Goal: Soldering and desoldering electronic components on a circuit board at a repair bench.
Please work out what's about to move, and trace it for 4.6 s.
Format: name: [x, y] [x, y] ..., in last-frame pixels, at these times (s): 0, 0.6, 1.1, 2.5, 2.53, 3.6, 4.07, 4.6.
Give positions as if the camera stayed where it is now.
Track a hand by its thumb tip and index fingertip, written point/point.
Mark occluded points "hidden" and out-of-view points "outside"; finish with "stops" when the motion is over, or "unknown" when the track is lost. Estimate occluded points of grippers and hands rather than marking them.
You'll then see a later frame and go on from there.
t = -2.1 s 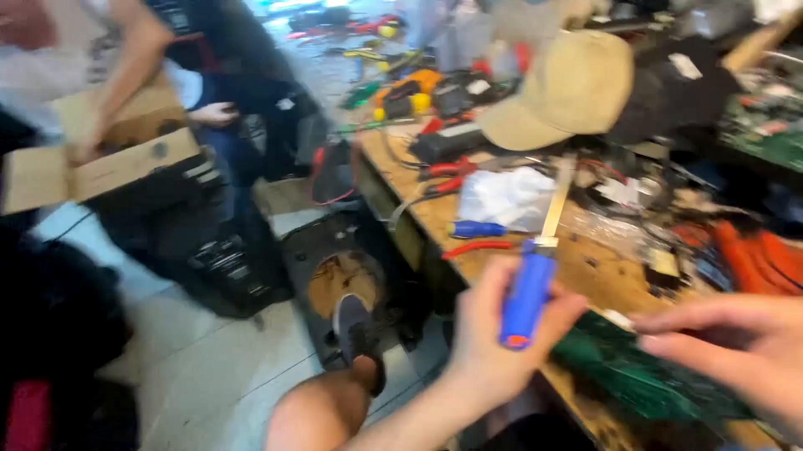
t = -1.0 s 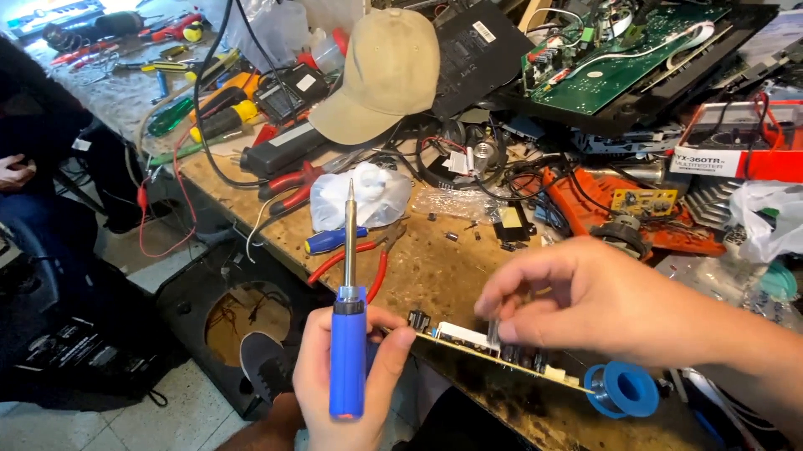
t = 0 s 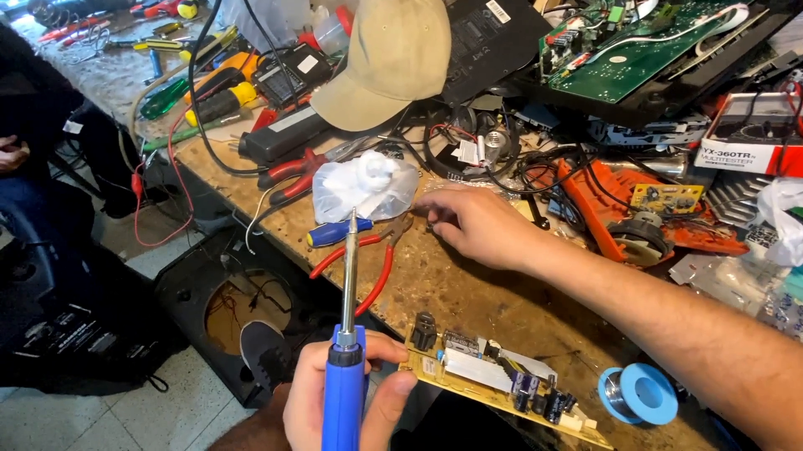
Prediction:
blue soldering gun: [345, 376] [346, 374] [346, 375] [351, 370] [351, 370] [351, 376] [352, 371] [349, 360]
yellow and green circuit board: [496, 380] [495, 377] [495, 377] [496, 376] [496, 376] [500, 397] [501, 392] [497, 386]
left hand: [410, 363]/[386, 355] [409, 363]/[390, 355] [410, 366]/[389, 352] [413, 363]/[391, 349] [413, 363]/[390, 349] [415, 385]/[389, 369] [415, 384]/[389, 364] [412, 373]/[381, 353]
right hand: [439, 225]/[417, 205] [417, 260]/[417, 248] [430, 221]/[423, 219] [452, 226]/[443, 213] [454, 224]/[445, 209] [541, 296]/[539, 293] [503, 235]/[499, 232] [646, 431]/[630, 370]

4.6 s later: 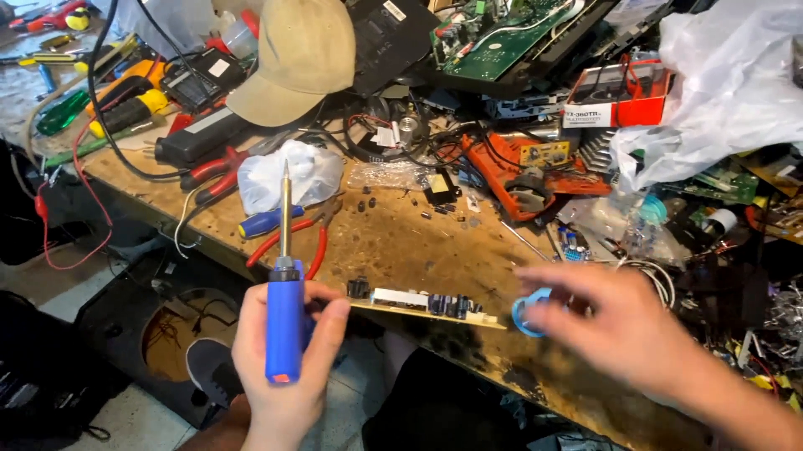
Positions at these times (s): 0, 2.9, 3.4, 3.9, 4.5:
blue soldering gun: [285, 301] hidden hidden [292, 315] [235, 373]
yellow and green circuit board: [418, 307] hidden [434, 283] stops
small clear bag of capacitors: hidden hidden hidden [757, 264] [514, 202]

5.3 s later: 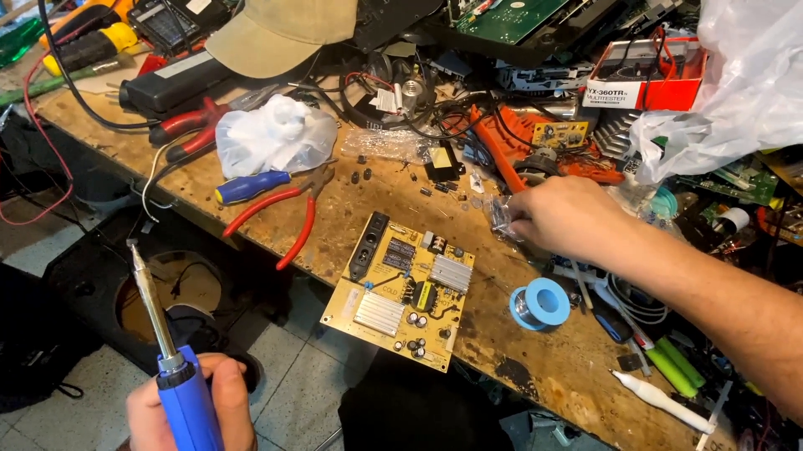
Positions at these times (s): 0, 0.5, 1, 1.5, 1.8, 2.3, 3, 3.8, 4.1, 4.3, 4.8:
blue soldering gun: [184, 395] [189, 392] [189, 393] [186, 394] [188, 392] [186, 392] [198, 391] [323, 260] [305, 229] [318, 233] [314, 264]
black capacitor with long leads: hidden hidden hidden hidden hidden hidden [581, 191] [394, 256] [365, 234] [375, 243] [380, 255]
left hand: [227, 357]/[230, 365] [234, 360]/[222, 365] [235, 361]/[221, 366] [233, 360]/[222, 366] [234, 359]/[222, 366] [233, 354]/[225, 364] [245, 352]/[242, 368] [392, 270]/[353, 255] [379, 239]/[341, 222] [384, 248]/[349, 229] [380, 271]/[347, 245]
right hand: [513, 228]/[517, 222] [518, 235]/[519, 227] [509, 241]/[508, 237] [510, 234]/[507, 228] [519, 229]/[527, 234] [518, 229]/[514, 220] [580, 175]/[575, 177] [413, 254]/[406, 255] [456, 224]/[443, 222] [422, 250]/[409, 235] [400, 270]/[392, 273]

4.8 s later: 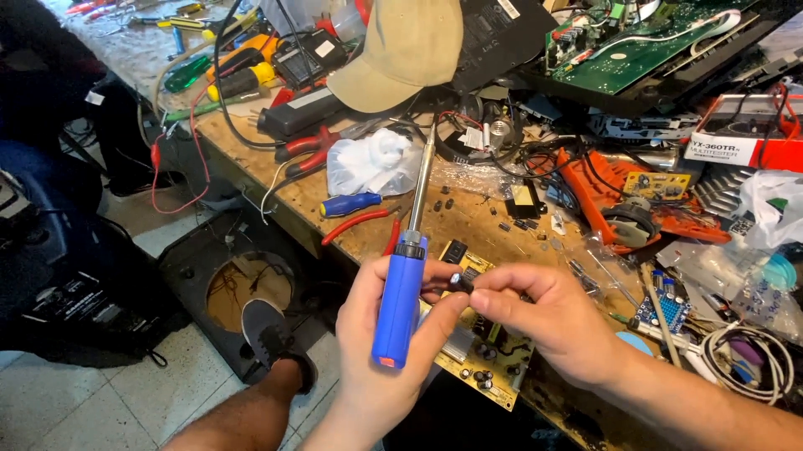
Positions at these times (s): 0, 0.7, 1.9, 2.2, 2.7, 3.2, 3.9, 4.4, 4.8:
blue soldering gun: [404, 282] [398, 286] [410, 302] [394, 292] [386, 284] [385, 291] [388, 299] [381, 298] [372, 290]
black capacitor with long leads: [460, 283] [449, 295] [441, 343] [436, 333] [430, 312] [406, 326] [397, 329] [393, 330] [404, 325]
left hand: [463, 297]/[435, 269] [452, 304]/[426, 287] [443, 353]/[434, 322] [430, 342]/[420, 306] [433, 320]/[412, 294] [400, 334]/[401, 305] [397, 341]/[391, 312] [391, 338]/[389, 312] [403, 335]/[391, 301]
right hand: [475, 300]/[466, 302] [464, 304]/[470, 289] [458, 352]/[456, 358] [455, 346]/[452, 338] [447, 335]/[455, 326] [446, 337]/[447, 333] [451, 354]/[450, 350] [441, 357]/[432, 339] [424, 336]/[424, 344]

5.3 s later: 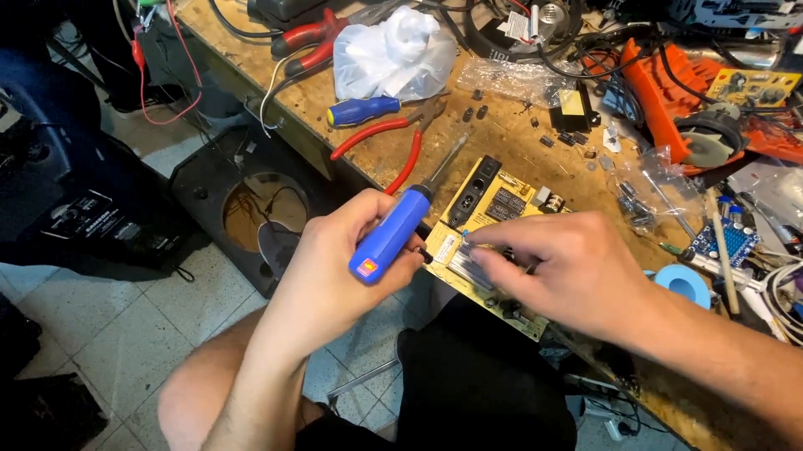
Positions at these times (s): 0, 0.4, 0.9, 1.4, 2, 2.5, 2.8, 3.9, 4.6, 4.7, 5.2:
blue soldering gun: [403, 219] [413, 224] [416, 224] [436, 237] [438, 246] [438, 243] [433, 242] [438, 237] [420, 234] [386, 221] [327, 227]
yellow and green circuit board: [502, 244] [502, 244] [502, 244] [502, 244] [502, 244] [502, 244] [502, 244] [502, 244] [506, 247] [506, 248] [519, 233]
black capacitor with long leads: [424, 256] [426, 258] [430, 260] hidden hidden hidden hidden hidden hidden [444, 260] [496, 211]
left hand: [421, 263]/[415, 232] [423, 268]/[413, 238] [424, 268]/[411, 238] [434, 273]/[428, 239] [453, 284]/[431, 251] [435, 285]/[436, 238] [435, 286]/[435, 236] [440, 277]/[431, 237] [446, 273]/[418, 238] [428, 252]/[402, 227] [368, 259]/[357, 231]
right hand: [475, 259]/[469, 246] [471, 286]/[464, 262] [470, 286]/[464, 262] [471, 288]/[465, 263] [478, 289]/[466, 256] [579, 226]/[574, 233] [590, 192]/[591, 202] [484, 280]/[490, 238] [466, 299]/[453, 254] [474, 297]/[453, 252] [511, 284]/[503, 192]

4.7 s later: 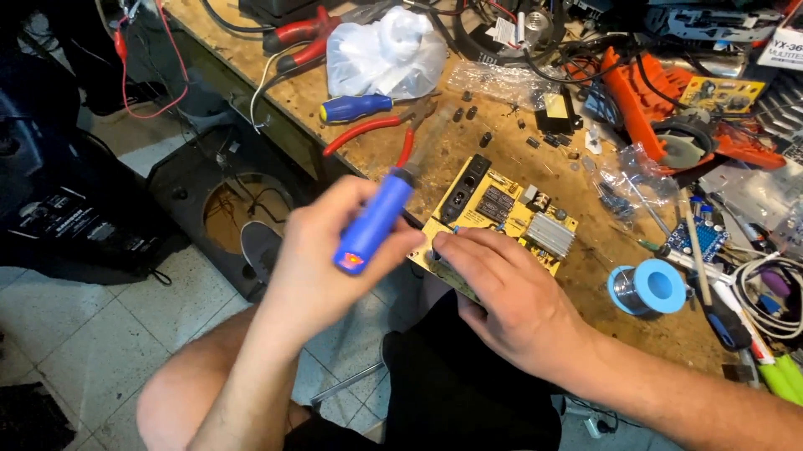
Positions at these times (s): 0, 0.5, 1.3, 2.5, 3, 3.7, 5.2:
blue soldering gun: [380, 213] [325, 214] [380, 181] [389, 159] [387, 161] [404, 185] [398, 226]
yellow and green circuit board: [494, 243] [506, 228] [554, 193] [555, 189] [556, 188] [524, 234] [523, 268]
black capacitor with long leads: [435, 253] [486, 204] [539, 116] [542, 107] [544, 114] [501, 201] [498, 237]
left hand: [421, 243]/[396, 219] [366, 245]/[354, 220] [380, 159]/[395, 192] [386, 135]/[400, 169] [384, 137]/[397, 172] [472, 217]/[429, 179] [456, 254]/[419, 215]
right hand: [464, 290]/[445, 244] [500, 276]/[493, 186] [575, 191]/[543, 106] [582, 177]/[551, 97] [583, 178]/[550, 104] [529, 276]/[505, 183] [495, 249]/[477, 239]

